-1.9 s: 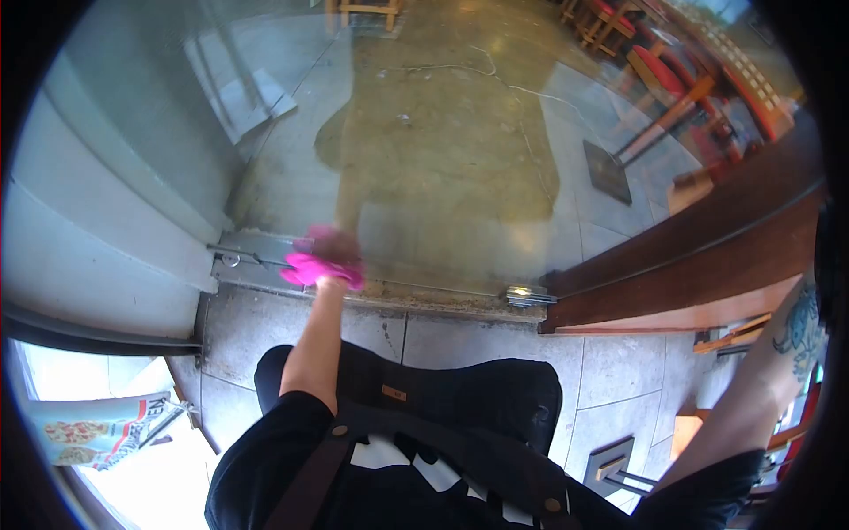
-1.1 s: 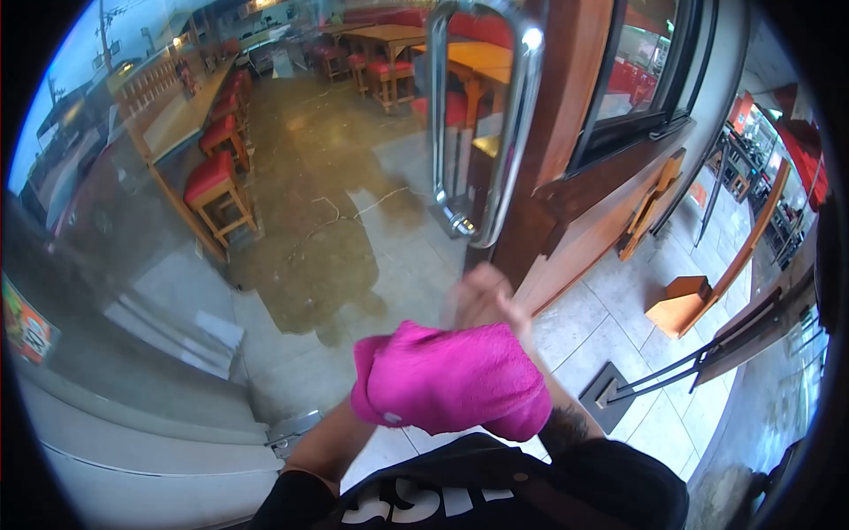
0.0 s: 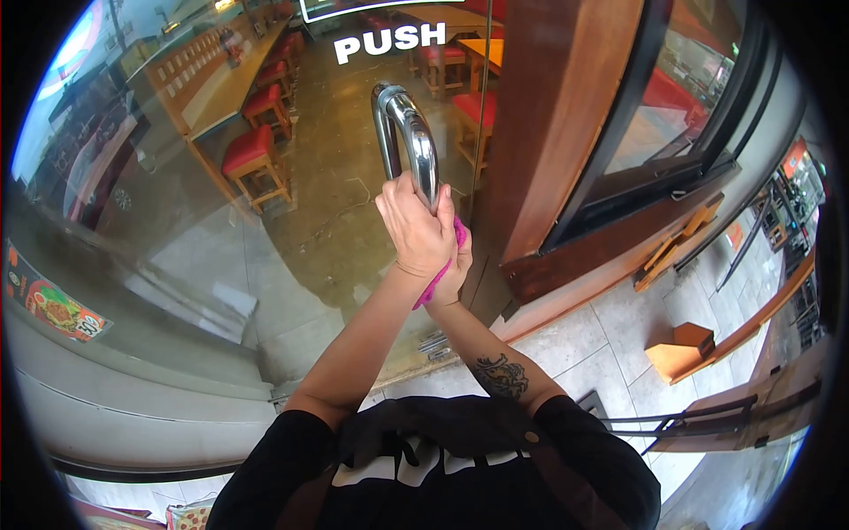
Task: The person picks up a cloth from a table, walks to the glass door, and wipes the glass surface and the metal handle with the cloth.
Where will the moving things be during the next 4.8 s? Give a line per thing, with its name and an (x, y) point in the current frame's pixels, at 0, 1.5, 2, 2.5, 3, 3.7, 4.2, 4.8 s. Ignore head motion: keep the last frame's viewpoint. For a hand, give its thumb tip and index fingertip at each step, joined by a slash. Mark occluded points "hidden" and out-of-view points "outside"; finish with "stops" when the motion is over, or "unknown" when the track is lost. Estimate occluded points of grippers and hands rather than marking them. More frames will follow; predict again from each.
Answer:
pink cloth: (451, 252) (316, 99) (308, 66) (306, 74) (329, 64) (260, 79) (48, 186) (29, 216)
glass door with metal handle: (272, 179) (226, 62) (219, 59) (239, 89) (308, 39) (225, 128) (185, 228) (169, 275)
left hand: (448, 188)/(413, 166) (290, 92)/(272, 86) (296, 80)/(278, 78) (296, 100)/(288, 100) (365, 68)/(357, 82) (356, 148)/(378, 161) (371, 189)/(394, 195) (378, 208)/(402, 214)
right hand: (448, 226)/(441, 214) (319, 85)/(311, 90) (309, 58)/(297, 60) (293, 70)/(289, 80) (308, 56)/(315, 65) (315, 83)/(297, 65) unknown

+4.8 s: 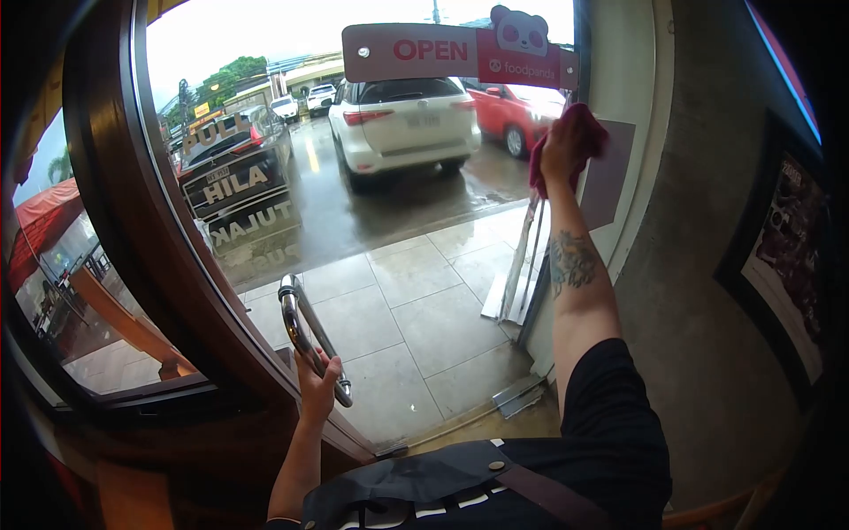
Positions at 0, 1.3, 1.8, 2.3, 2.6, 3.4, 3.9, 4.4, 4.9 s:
pink cloth: (570, 146) (617, 14) outside outside (609, 39) (616, 82) (424, 171) (290, 193) (535, 180)
glass door with metal handle: (398, 219) (388, 186) (359, 198) (381, 192) (393, 187) (395, 205) (399, 211) (385, 234) (383, 239)
left hand: (338, 356)/(320, 347) (321, 348)/(312, 347) (329, 355)/(313, 351) (321, 354)/(312, 352) (322, 348)/(313, 350) (321, 349)/(312, 348) (324, 351)/(314, 348) (331, 358)/(316, 351) (300, 438)/(293, 425)
right hand: (541, 118)/(565, 101) outside outside outside (580, 6)/outside (595, 65)/(597, 55) (397, 187)/(397, 147) (251, 237)/(246, 208) (520, 156)/(539, 144)

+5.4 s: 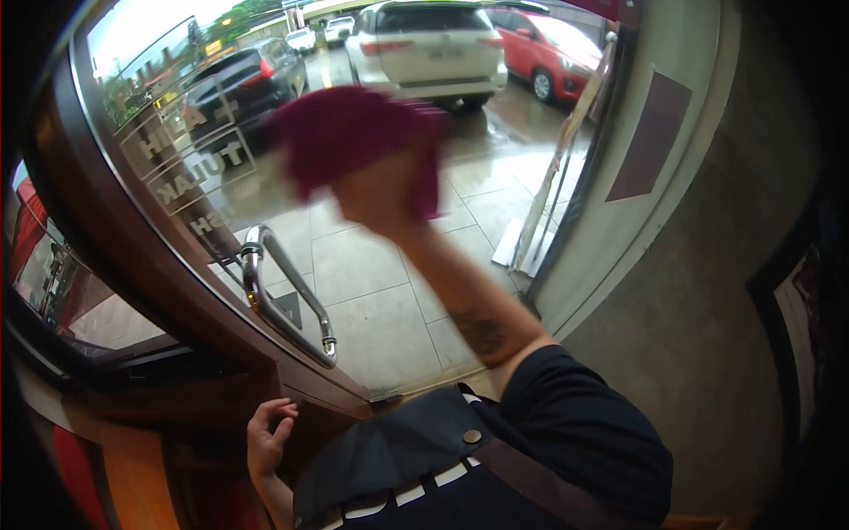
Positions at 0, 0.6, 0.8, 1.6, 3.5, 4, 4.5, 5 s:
pink cloth: (361, 146) (313, 95) (209, 106) (553, 193) (594, 196) (298, 294) (623, 230) (543, 252)
left hand: (291, 416)/(287, 399) (287, 422)/(283, 403) (306, 416)/(305, 395) (405, 367)/(405, 346) (425, 418)/(421, 403) (360, 445)/(357, 432) (472, 395)/(469, 385) (564, 295)/(564, 258)
right hand: (336, 167)/(326, 142) (230, 127)/(251, 91) (167, 131)/(170, 92) (520, 182)/(539, 156) (605, 202)/(602, 177) (294, 289)/(280, 282) (620, 212)/(626, 209) (526, 263)/(533, 242)

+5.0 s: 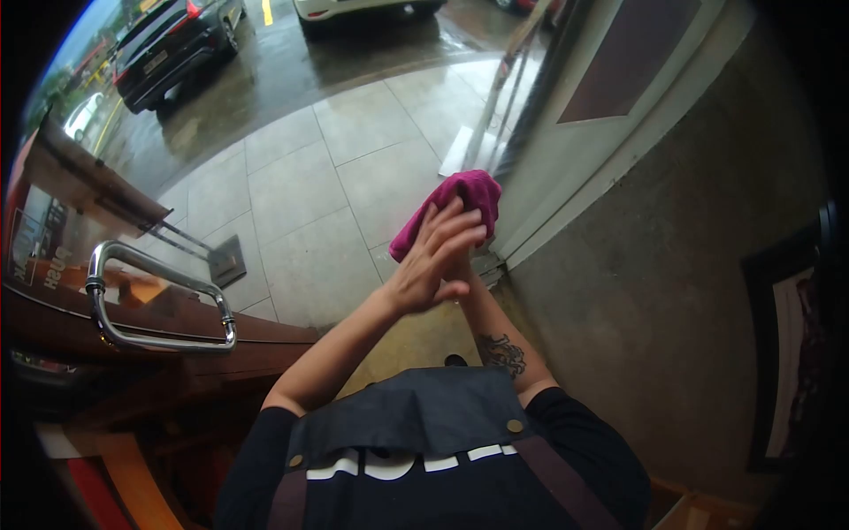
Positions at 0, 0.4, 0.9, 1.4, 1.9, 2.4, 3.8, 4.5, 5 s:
pink cloth: (451, 209) (522, 191) (384, 254) (326, 306) (249, 335) (500, 229) (464, 259) (406, 284) (457, 271)
left hand: (471, 286)/(476, 226) (542, 200)/(554, 176) (396, 242)/(366, 241) (337, 286)/(313, 294) (244, 320)/(229, 328) (514, 234)/(517, 222) (474, 260)/(472, 253) (416, 272)/(402, 275) (455, 272)/(452, 266)
right hand: (434, 218)/(445, 187) (551, 254)/(546, 241) (488, 321)/(481, 319) (431, 337)/(426, 336) (450, 327)/(444, 325) (505, 292)/(502, 290) (480, 312)/(477, 312) stops

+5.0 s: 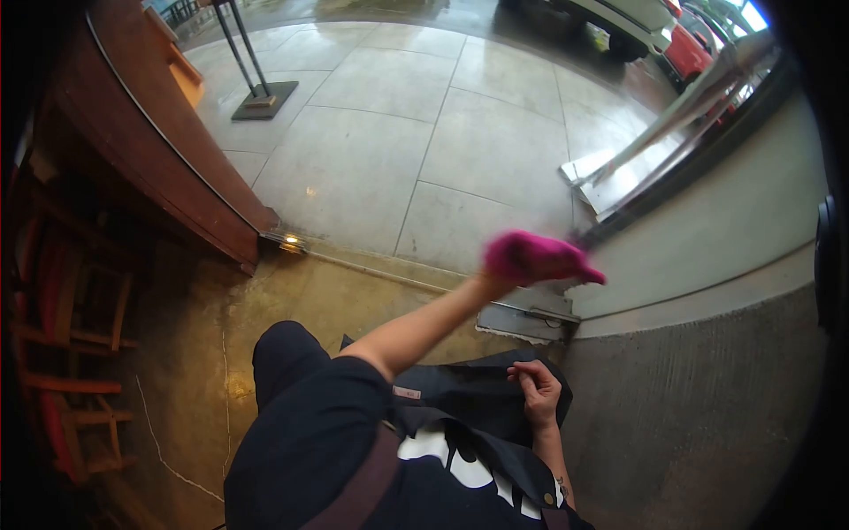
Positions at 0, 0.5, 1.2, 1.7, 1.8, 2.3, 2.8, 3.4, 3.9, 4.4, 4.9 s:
pink cloth: (541, 260) (230, 180) (391, 225) (339, 242) (382, 249) (368, 255) (493, 302) (233, 361) hidden hidden hidden
left hand: (536, 260)/(542, 242) (242, 156)/(233, 154) (414, 221)/(393, 201) (324, 250)/(313, 228) (351, 251)/(358, 234) (366, 231)/(378, 221) (511, 313)/(514, 292) (232, 311)/(292, 313) unknown
right hand: (520, 369)/(515, 364) (513, 363)/(508, 356) (507, 357)/(499, 352) (512, 359)/(506, 354) (505, 350)/(499, 345) (517, 361)/(511, 354) (505, 351)/(498, 343) (423, 418)/(410, 408) unknown

